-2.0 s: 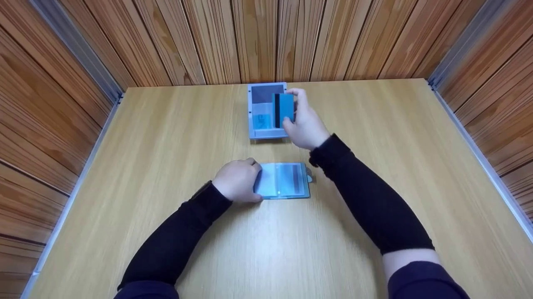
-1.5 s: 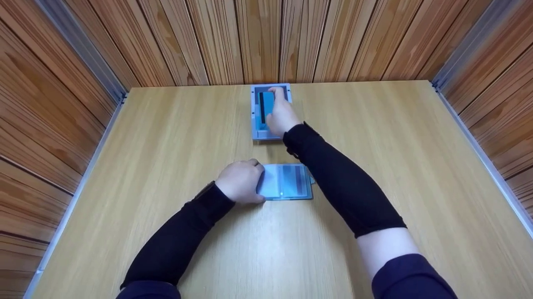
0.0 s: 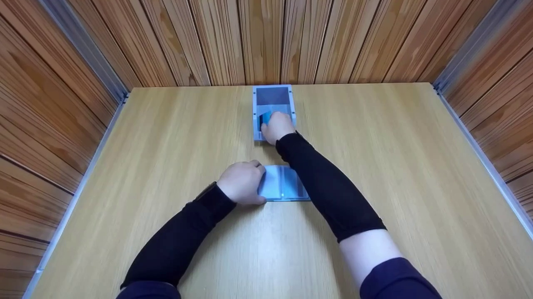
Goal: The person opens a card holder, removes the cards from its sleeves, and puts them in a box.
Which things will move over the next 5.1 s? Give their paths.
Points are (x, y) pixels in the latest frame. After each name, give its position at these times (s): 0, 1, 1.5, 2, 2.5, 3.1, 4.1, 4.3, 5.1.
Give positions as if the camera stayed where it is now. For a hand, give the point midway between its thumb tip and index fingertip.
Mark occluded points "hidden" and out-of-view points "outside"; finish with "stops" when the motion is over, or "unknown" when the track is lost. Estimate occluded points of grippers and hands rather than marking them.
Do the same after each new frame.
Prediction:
right hand: (270, 127) (272, 113) (289, 164) (294, 180) (295, 181) (295, 181) (292, 180) (290, 178) (289, 164)

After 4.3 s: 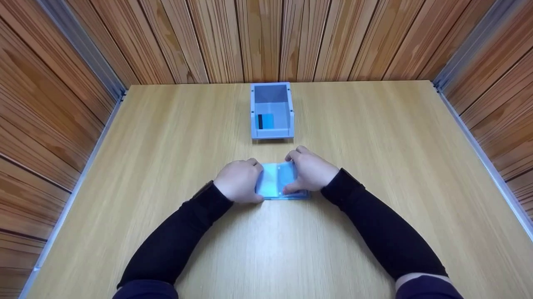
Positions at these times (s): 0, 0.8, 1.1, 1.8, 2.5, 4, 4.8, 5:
teal card with black stripe: hidden hidden hidden hidden (269, 181) (271, 181) (276, 180) (281, 179)
right hand: (288, 177) (287, 162) (285, 161) (276, 164) (275, 191) (277, 180) (282, 182) (286, 183)

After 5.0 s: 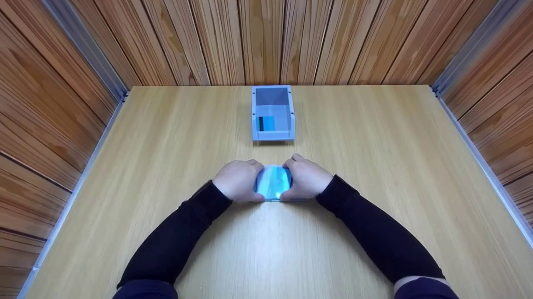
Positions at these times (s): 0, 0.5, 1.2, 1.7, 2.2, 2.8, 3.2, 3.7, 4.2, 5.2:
teal card with black stripe: (281, 180) (291, 173) (293, 165) (296, 155) (298, 141) (283, 116) (267, 114) (265, 119) (266, 119) (265, 123)
right hand: (286, 184) (296, 173) (300, 158) (302, 148) (305, 137) (290, 111) (275, 105) (275, 112) stops

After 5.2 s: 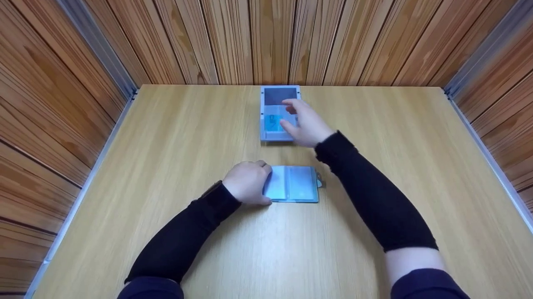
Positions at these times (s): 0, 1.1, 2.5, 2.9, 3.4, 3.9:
right hand: (285, 113) (305, 183) (297, 177) (293, 177) (284, 195) (284, 203)

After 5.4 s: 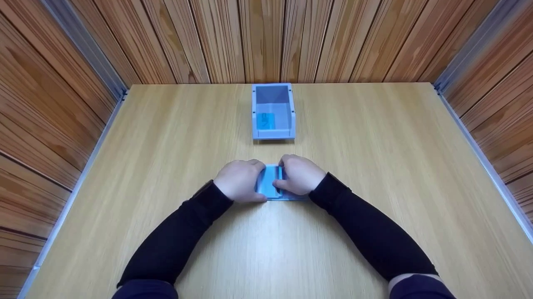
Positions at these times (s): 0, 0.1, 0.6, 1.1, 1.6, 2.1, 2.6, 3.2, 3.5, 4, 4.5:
teal card with black stripe: (272, 181) (272, 181) (273, 180) (277, 180) (294, 170) (306, 159) (309, 147) (298, 131) (281, 111) (268, 114) (265, 120)
right hand: (281, 176) (281, 176) (283, 173) (286, 172) (302, 162) (314, 151) (316, 139) (308, 124) (290, 103) (274, 103) (274, 114)

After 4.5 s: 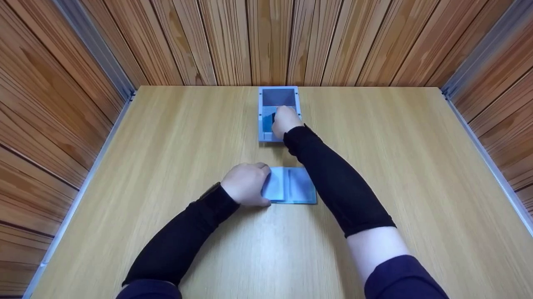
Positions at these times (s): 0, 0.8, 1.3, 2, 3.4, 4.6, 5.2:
right hand: (280, 117) (280, 110) (297, 162) (303, 186) (304, 184) (301, 174) (284, 193)

